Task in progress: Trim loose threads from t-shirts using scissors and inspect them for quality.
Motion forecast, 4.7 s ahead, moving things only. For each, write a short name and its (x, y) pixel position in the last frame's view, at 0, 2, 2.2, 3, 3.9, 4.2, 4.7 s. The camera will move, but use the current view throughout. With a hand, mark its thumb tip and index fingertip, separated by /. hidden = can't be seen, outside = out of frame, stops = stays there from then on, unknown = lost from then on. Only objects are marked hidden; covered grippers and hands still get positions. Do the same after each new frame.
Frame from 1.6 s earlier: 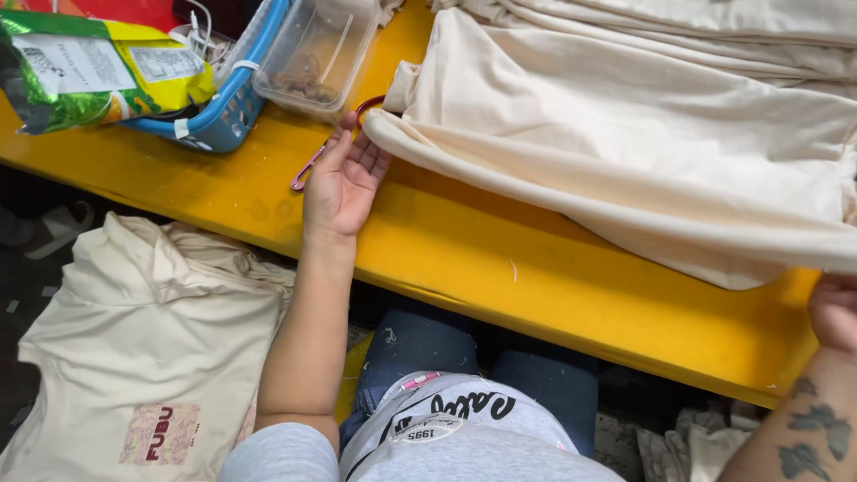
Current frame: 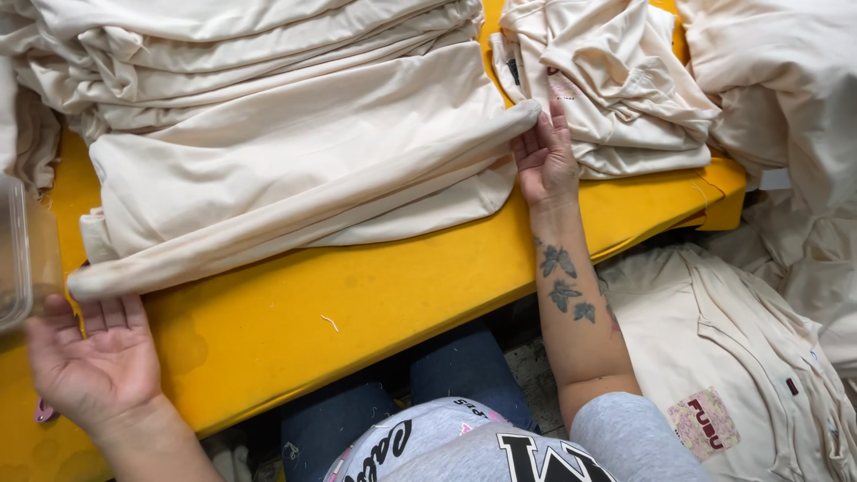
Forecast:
cream FUBU t-shirt: (301, 174) outside outside outside stops
left hand: (44, 319)/(58, 303) outside outside (236, 444)/(225, 434) (263, 444)/(250, 428) outside outside
right hand: (543, 119)/(555, 100) outside outside (246, 471)/(236, 461) (298, 455)/(286, 444) stops

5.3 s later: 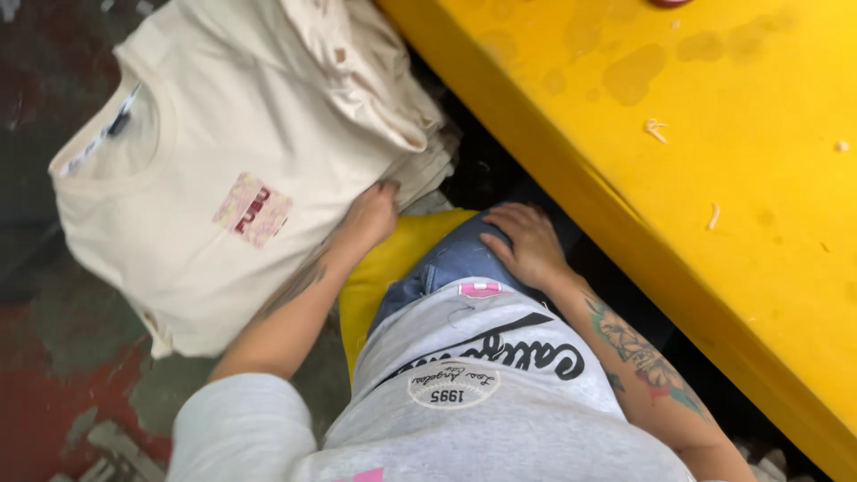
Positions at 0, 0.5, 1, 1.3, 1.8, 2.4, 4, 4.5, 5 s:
cream FUBU t-shirt: hidden outside outside outside outside (826, 454) outside outside outside
left hand: (401, 204)/(402, 188) (490, 183)/(479, 184) (489, 242)/(504, 224) (491, 261)/(515, 240) (604, 352)/(643, 350) unknown
right hand: (484, 234)/(483, 218) (530, 249)/(546, 215) outside outside outside outside outside outside outside

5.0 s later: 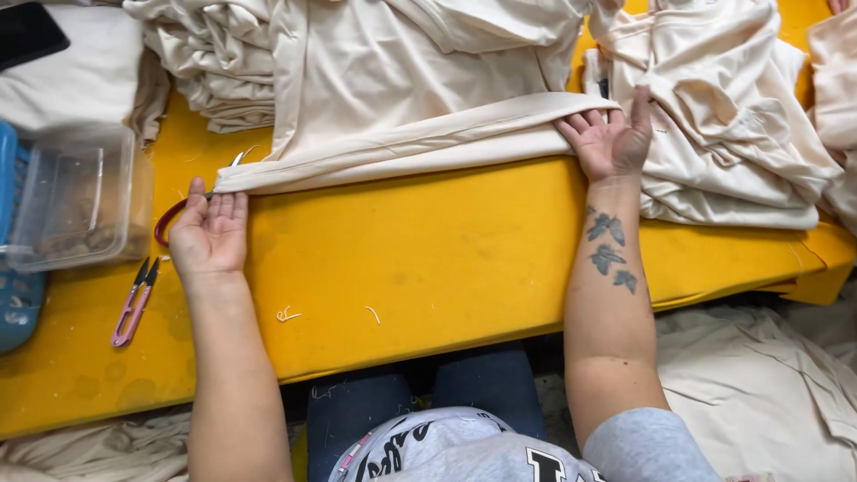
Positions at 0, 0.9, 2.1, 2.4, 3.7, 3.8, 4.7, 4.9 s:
cream FUBU t-shirt: (415, 94) hidden (391, 126) (396, 133) (409, 144) (407, 145) (397, 148) (399, 148)
red-handled scissors: (194, 204) (194, 204) (194, 204) (194, 204) (291, 259) (288, 263) (313, 283) (314, 279)
left hand: (205, 199)/(193, 182) (72, 367)/(103, 328) (250, 348)/(246, 328) (188, 325)/(183, 308) (312, 291)/(304, 265) (310, 294)/(302, 265) (315, 308)/(312, 278) (315, 310)/(312, 272)

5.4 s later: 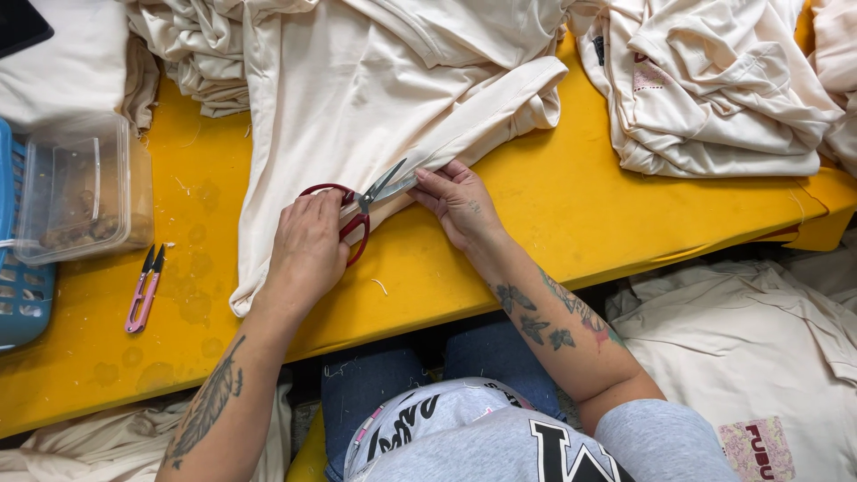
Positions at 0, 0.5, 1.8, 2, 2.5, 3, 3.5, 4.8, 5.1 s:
red-handled scissors: (359, 205) (373, 190) (384, 184) (385, 184) (392, 192) (225, 227) (272, 189) (379, 228) (374, 225)
left hand: (331, 246)/(341, 199) (344, 224)/(355, 186) (351, 211)/(361, 185) (350, 212)/(360, 188) (372, 223)/(376, 187) (230, 253)/(210, 225) (280, 226)/(256, 187) (355, 271)/(359, 235) (350, 269)/(353, 225)
right hand: (417, 173)/(421, 160) (417, 170)/(421, 155) (432, 157)/(435, 148) (439, 151)/(440, 144) (465, 132)/(461, 140) (549, 104)/(529, 93) (490, 136)/(477, 119) (436, 180)/(428, 153) (436, 182)/(428, 154)

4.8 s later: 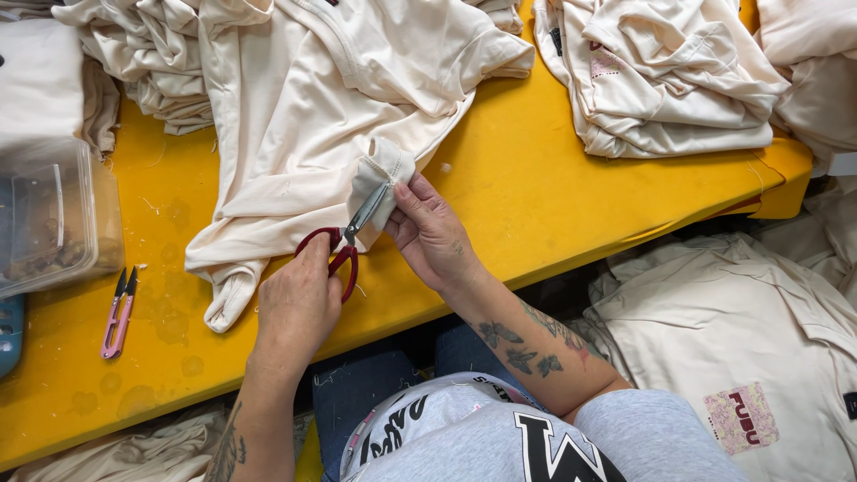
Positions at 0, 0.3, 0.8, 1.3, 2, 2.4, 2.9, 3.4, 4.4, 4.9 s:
cream FUBU t-shirt: (341, 134) (340, 135) (344, 133) (354, 162) (362, 167) (352, 166) (340, 155) (348, 132) (352, 145) (361, 146)
red-handled scissors: (345, 238) (340, 235) (326, 245) (154, 273) (143, 282) stops
left hand: (326, 283)/(327, 246) (321, 281)/(320, 237) (311, 288)/(306, 239) (157, 285)/(129, 282) (203, 312)/(206, 297) (198, 307)/(201, 301) (330, 276)/(300, 224) (230, 278)/(223, 261) (246, 300)/(252, 293) (263, 315)/(266, 305)
right hand: (397, 186)/(387, 159) (396, 188)/(387, 161) (406, 185)/(396, 160) (571, 178)/(581, 180) (581, 216)/(578, 187) (363, 238)/(346, 214) (28, 206)/(103, 210) outside (460, 102)/(456, 111) (375, 199)/(374, 201)

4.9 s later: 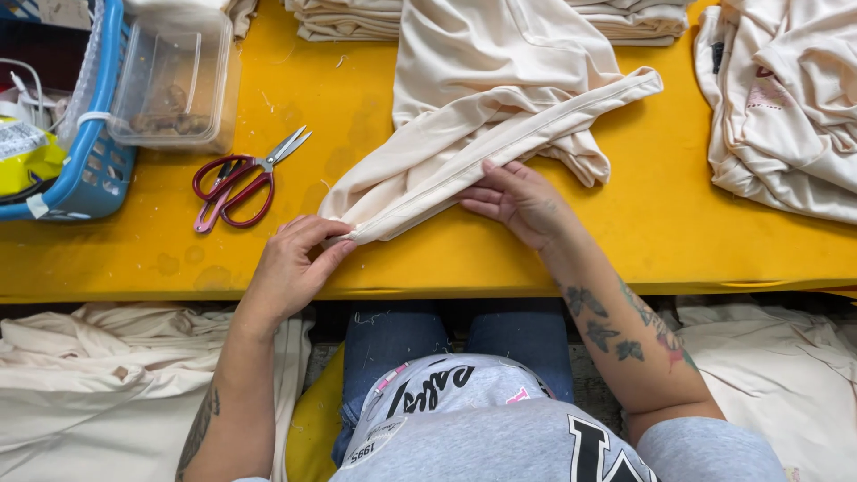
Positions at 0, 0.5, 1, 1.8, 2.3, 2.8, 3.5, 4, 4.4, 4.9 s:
red-handled scissors: (252, 177) (252, 177) (252, 177) (251, 173) (268, 160) (389, 222) (380, 213) (378, 213) (381, 211) (401, 200)
pink thread snips: (214, 201) (214, 201) (214, 201) (252, 216) (275, 225) (266, 231) stops
left hand: (350, 243)/(355, 234) (422, 211)/(419, 207) (425, 212)/(421, 209) (235, 212)/(222, 184) (258, 207)/(249, 183) (365, 259)/(375, 202) (348, 242)/(363, 198) (340, 241)/(358, 207) (347, 240)/(361, 203) (361, 232)/(380, 188)
right hand: (484, 165)/(480, 167) (447, 183)/(443, 181) (448, 185)/(440, 185) (438, 200)/(439, 183) (436, 198)/(439, 184) (428, 196)/(436, 179) (430, 203)/(436, 184) (432, 202)/(436, 186) (455, 182)/(458, 170) (454, 188)/(458, 175)

